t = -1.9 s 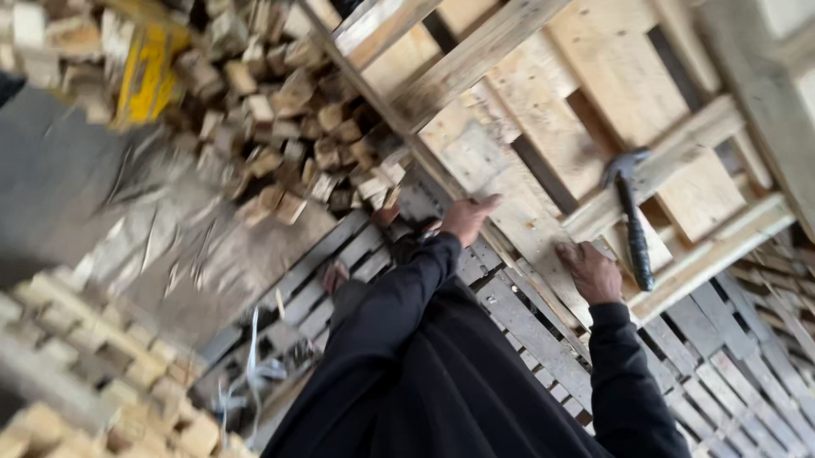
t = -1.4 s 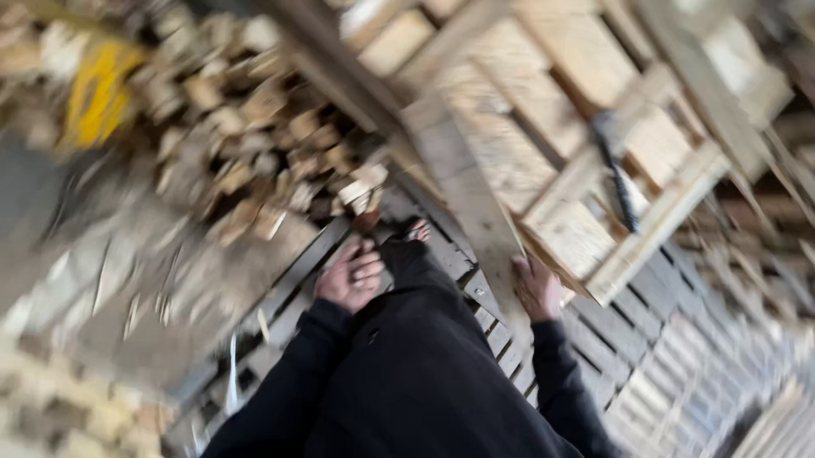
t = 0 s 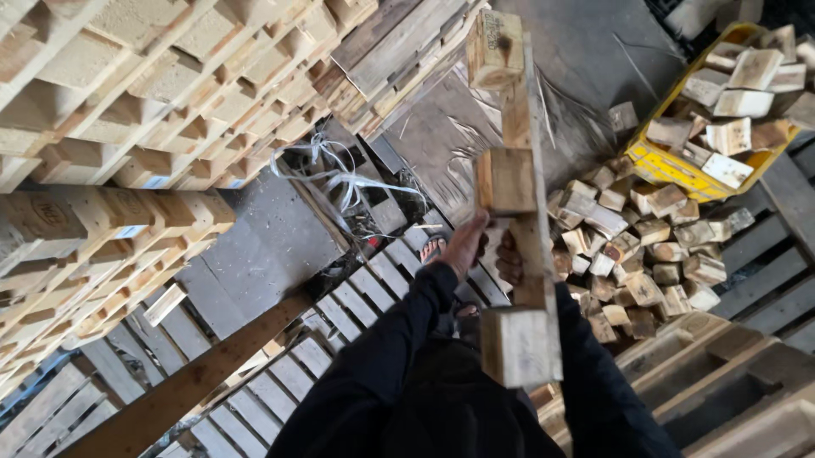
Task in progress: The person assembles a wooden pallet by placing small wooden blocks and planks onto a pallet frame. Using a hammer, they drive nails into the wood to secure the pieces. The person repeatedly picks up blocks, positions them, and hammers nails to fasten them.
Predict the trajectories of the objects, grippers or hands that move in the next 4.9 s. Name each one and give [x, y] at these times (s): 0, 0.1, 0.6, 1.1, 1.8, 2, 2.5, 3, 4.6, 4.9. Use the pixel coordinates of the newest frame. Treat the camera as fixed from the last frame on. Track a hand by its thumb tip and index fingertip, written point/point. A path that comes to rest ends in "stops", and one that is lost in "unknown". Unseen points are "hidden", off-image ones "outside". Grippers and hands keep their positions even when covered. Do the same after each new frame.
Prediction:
plank with three attached blocks: [516, 191] [503, 172] [471, 96] [381, 23] [373, 21] [373, 42] [360, 25] [378, 12] stops
left hand: [483, 213]/[494, 231] [471, 187]/[482, 204] [466, 99]/[461, 114] [381, 46]/[355, 24] [370, 32]/[339, 15] [287, 59]/[283, 77] [287, 83]/[295, 93] [313, 85]/[321, 86] outside [584, 183]/[591, 187]
right hand: [533, 234]/[508, 243] [536, 233]/[493, 223] [477, 125]/[453, 136] [591, 161]/[586, 176] [447, 4]/outside outside outside outside [654, 128]/[649, 126] [574, 209]/[569, 208]

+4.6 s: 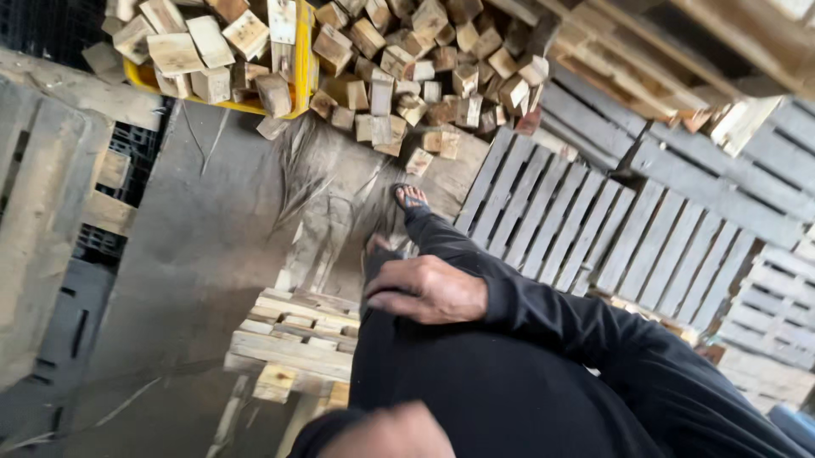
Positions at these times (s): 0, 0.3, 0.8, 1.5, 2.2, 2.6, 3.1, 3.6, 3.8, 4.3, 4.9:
grey-brown wooden block: hidden hidden hidden hidden [370, 101] [370, 101] [402, 118] [465, 142] [474, 134] [706, 53] outside
pale cream wooden block: hidden hidden hidden hidden hidden hidden [370, 90] [373, 102] [416, 116] outside outside
left hand: outside [379, 219]/[382, 215] [509, 57]/[523, 70] outside [453, 175]/[447, 177] [344, 122]/[329, 113] [361, 103]/[348, 92] [371, 97]/[352, 100] [404, 106]/[407, 108] outside [636, 54]/[633, 50]
right hand: [380, 303]/[371, 296] [433, 256]/[428, 251] [521, 200]/[508, 200] [648, 135]/[631, 136] [446, 142]/[444, 142] [370, 91]/[382, 76] [395, 104]/[402, 104] [470, 129]/[463, 135] [483, 121]/[471, 126] [714, 57]/[706, 42] outside

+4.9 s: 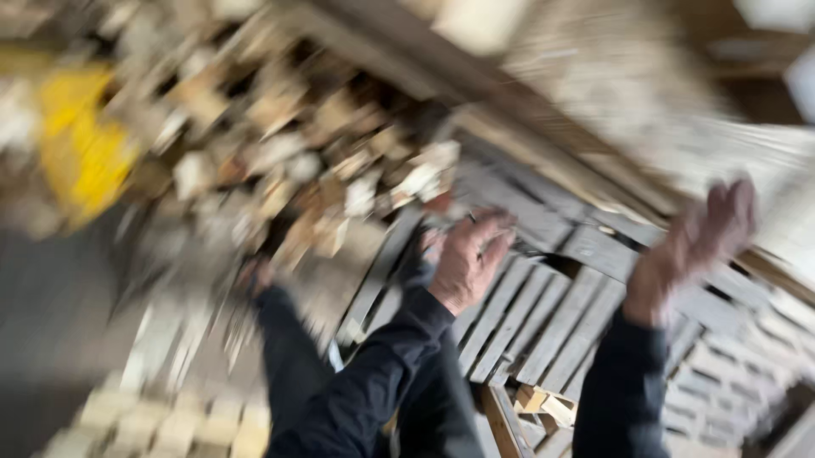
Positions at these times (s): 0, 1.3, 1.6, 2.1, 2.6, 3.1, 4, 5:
orange-brown wooden block: hidden [191, 177] [214, 182] [263, 195] [495, 298] [687, 196] [674, 200] [697, 179]
left hand: [504, 237]/[504, 225] [277, 261]/[290, 260] [258, 260]/[268, 252] [260, 263]/[233, 241] [481, 341]/[496, 273] [653, 146]/[614, 104] [600, 159]/[607, 93] [662, 167]/[667, 67]
right hand: [682, 203]/[713, 178] [192, 188]/[164, 162] unknown

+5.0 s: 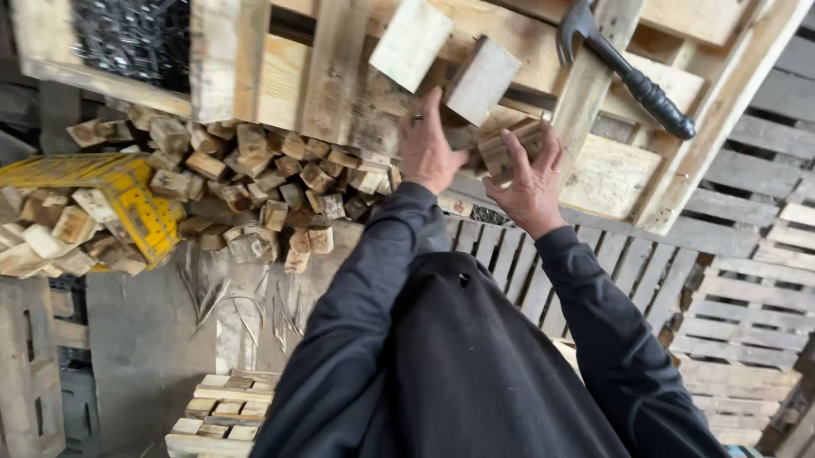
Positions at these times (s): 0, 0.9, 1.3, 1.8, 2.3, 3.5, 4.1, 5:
black claw hammer: [624, 70] [624, 70] [615, 43] [601, 136] [693, 211] [601, 172] [589, 186] [538, 198]
grey-brown wooden block: [481, 81] [481, 81] [481, 81] [481, 81] [481, 81] [481, 81] [481, 81] [431, 114]
orange-brown wooden block: [512, 149] [454, 125] [452, 115] [445, 119] [455, 106] [499, 167] [484, 127] [488, 137]
left hand: [470, 150]/[434, 85] [460, 170]/[410, 111] [458, 147]/[413, 103] [460, 148]/[408, 116] [470, 141]/[415, 108] [455, 158]/[502, 168] [497, 155]/[440, 121] [442, 138]/[376, 106]
right hand: [488, 184]/[504, 132] [443, 171]/[455, 99] [627, 100]/[650, 49] [575, 185]/[579, 170] [626, 219]/[603, 200] [599, 205]/[594, 222] [590, 223]/[588, 233] [543, 228]/[547, 233]

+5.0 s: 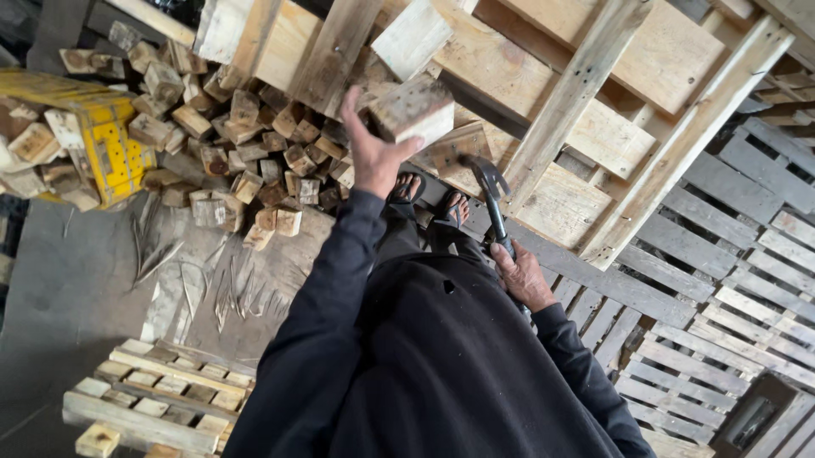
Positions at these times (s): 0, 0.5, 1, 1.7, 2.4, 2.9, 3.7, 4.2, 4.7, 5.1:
black claw hammer: [494, 216] [725, 314] [732, 277] [524, 199] [527, 171] [529, 189] [517, 193] [538, 225] [481, 209] [484, 204]
grey-brown wooden block: [411, 112] [457, 156] [458, 156] [456, 151] [486, 131] [490, 129] [492, 115] [489, 62] [484, 78] [484, 78]
pale cream wooden block: [411, 38] [411, 38] [411, 38] [411, 38] [411, 38] [411, 38] [411, 38] [411, 38] [408, 40] [386, 127]
left hand: [418, 139]/[365, 95] [456, 190]/[426, 150] [462, 185]/[429, 147] [458, 183]/[425, 136] [490, 163]/[460, 113] [491, 160]/[459, 110] [493, 141]/[462, 99] [456, 52]/[450, 83] [412, 68]/[369, 31] [358, 134]/[421, 149]
right hand: [495, 246]/[498, 254] [640, 340]/[626, 288] [628, 294]/[605, 260] [527, 238]/[524, 251] [538, 211]/[543, 229] [535, 231]/[542, 247] [520, 237]/[518, 253] [529, 263]/[519, 281] [487, 246]/[498, 248] [483, 238]/[484, 249]

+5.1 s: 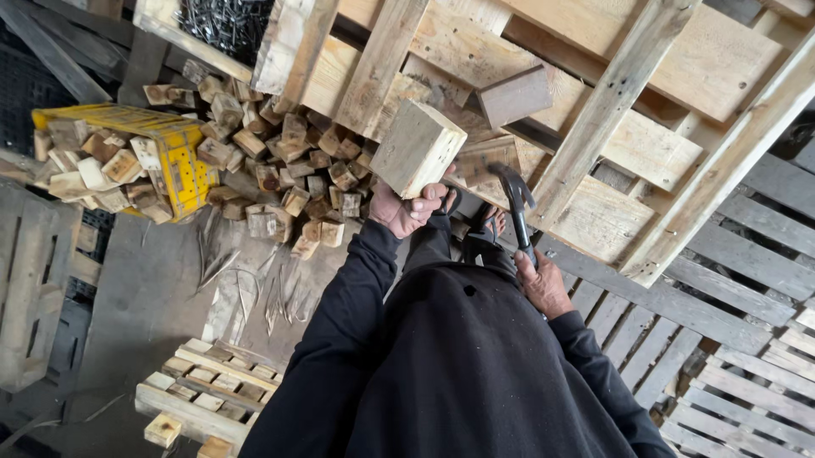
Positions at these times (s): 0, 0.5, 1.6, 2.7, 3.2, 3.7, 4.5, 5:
black claw hammer: [518, 219] [530, 227] [568, 220] [580, 193] [551, 231] [637, 129] [614, 161] [614, 161]
pale cream wooden block: [418, 149] [446, 139] [465, 166] [469, 172] [470, 181] [469, 181] [403, 145] [397, 146]
orange-brown wooden block: [488, 160] [488, 160] [488, 160] hidden hidden hidden [514, 193] [584, 251]
left hand: [393, 156]/[452, 168] [438, 179]/[416, 129] [448, 180]/[439, 153] [454, 179]/[448, 156] [451, 185]/[445, 162] [474, 221]/[432, 154] [381, 164]/[400, 116] [371, 165]/[395, 112]
right hand: [517, 253]/[520, 264] [527, 260]/[528, 272] [556, 264]/[552, 273] [571, 245]/[565, 254] [544, 263]/[544, 279] [613, 182]/[634, 184] [504, 222]/[534, 183] [603, 263]/[590, 263]

